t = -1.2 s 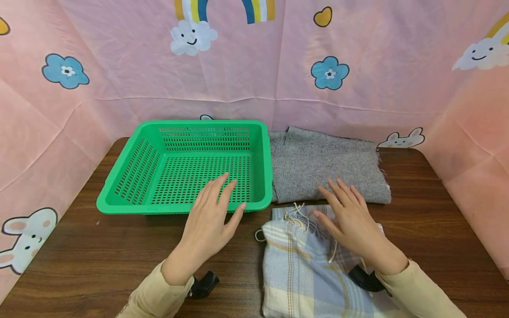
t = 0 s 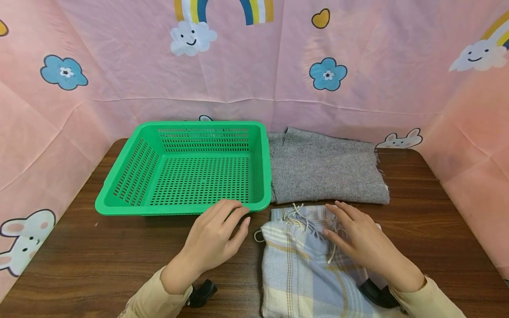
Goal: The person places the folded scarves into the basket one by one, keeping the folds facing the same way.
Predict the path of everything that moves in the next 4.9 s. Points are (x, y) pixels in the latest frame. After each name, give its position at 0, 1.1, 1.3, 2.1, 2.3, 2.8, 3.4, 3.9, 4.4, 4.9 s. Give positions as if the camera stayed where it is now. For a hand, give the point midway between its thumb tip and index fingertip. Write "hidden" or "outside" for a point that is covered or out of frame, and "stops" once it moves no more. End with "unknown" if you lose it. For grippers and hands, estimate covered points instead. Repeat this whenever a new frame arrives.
left hand: (240, 215) (253, 237) (252, 236) (256, 230) (259, 230) (264, 239) (268, 243) (272, 241) (276, 242) (282, 247)
right hand: (317, 219) (333, 232) (335, 234) (349, 236) (352, 235) (359, 240) (359, 242) (358, 242) (350, 249) (341, 246)

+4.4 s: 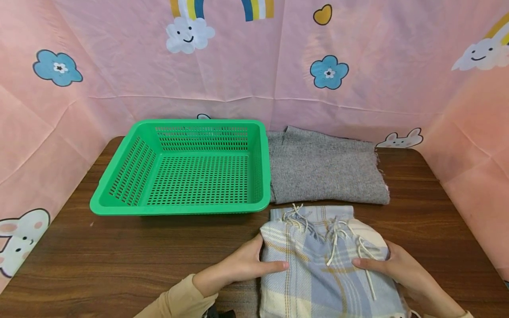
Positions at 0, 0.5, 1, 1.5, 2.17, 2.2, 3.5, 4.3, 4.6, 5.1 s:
blue and cream plaid scarf: (321, 268) (321, 267) (320, 268) (320, 267) (323, 263) (323, 263) (327, 254) (323, 247) (318, 244) (311, 239)
left hand: (275, 243) (281, 249) (284, 253) (282, 251) (282, 252) (282, 252) (283, 240) (277, 230) (272, 228) (264, 225)
right hand: (350, 250) (341, 248) (337, 249) (338, 252) (345, 252) (345, 252) (351, 241) (347, 232) (342, 228) (334, 221)

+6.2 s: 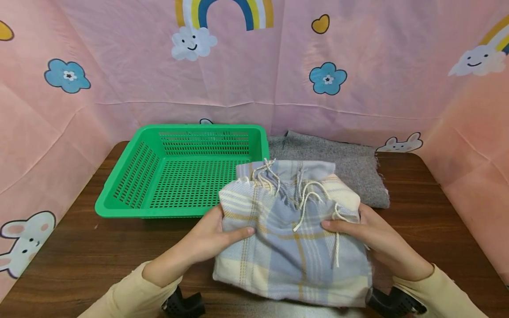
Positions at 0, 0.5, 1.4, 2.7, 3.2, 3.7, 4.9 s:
blue and cream plaid scarf: (291, 231) (281, 226) (269, 214) (249, 197) (241, 190) (232, 183) (214, 165)
left hand: (245, 219) (236, 211) (222, 199) (205, 182) (198, 176) (188, 168) (169, 150)
right hand: (317, 214) (309, 208) (297, 194) (276, 174) (268, 169) (258, 161) (242, 142)

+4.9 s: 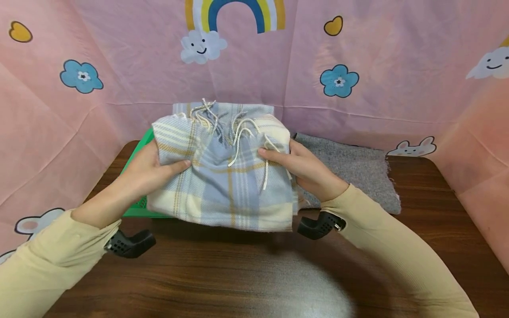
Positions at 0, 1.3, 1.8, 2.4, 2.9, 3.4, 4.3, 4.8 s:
blue and cream plaid scarf: (224, 167) (196, 144) (198, 149) (190, 149) (193, 154) (196, 159) (200, 166) (203, 169)
left hand: (179, 152) (151, 135) (154, 141) (145, 141) (149, 146) (154, 151) (160, 154) (164, 156)
right hand: (252, 145) (230, 126) (230, 132) (222, 133) (223, 137) (225, 144) (229, 150) (229, 154)

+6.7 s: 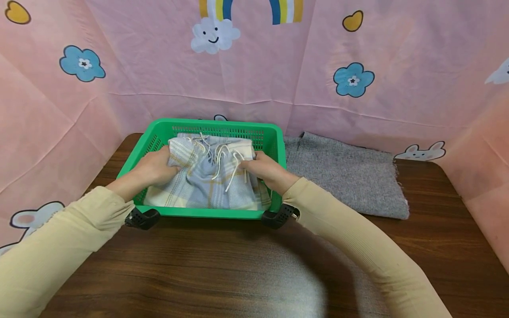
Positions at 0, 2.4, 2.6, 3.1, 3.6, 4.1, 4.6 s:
right hand: (240, 158) (238, 164) (240, 163) (245, 159) (252, 158) (257, 164) (272, 165)

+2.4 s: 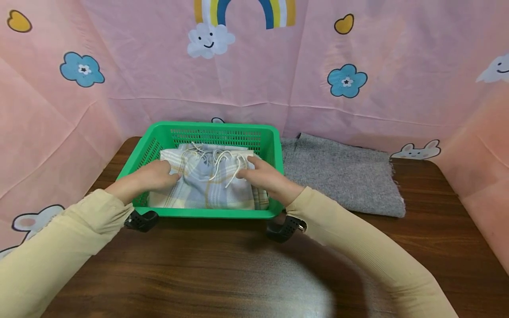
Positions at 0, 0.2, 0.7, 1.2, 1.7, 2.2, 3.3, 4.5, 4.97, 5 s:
right hand: (235, 165) (237, 164) (242, 159) (248, 158) (253, 165) (268, 165) (295, 167) (312, 172) (326, 167) (327, 167)

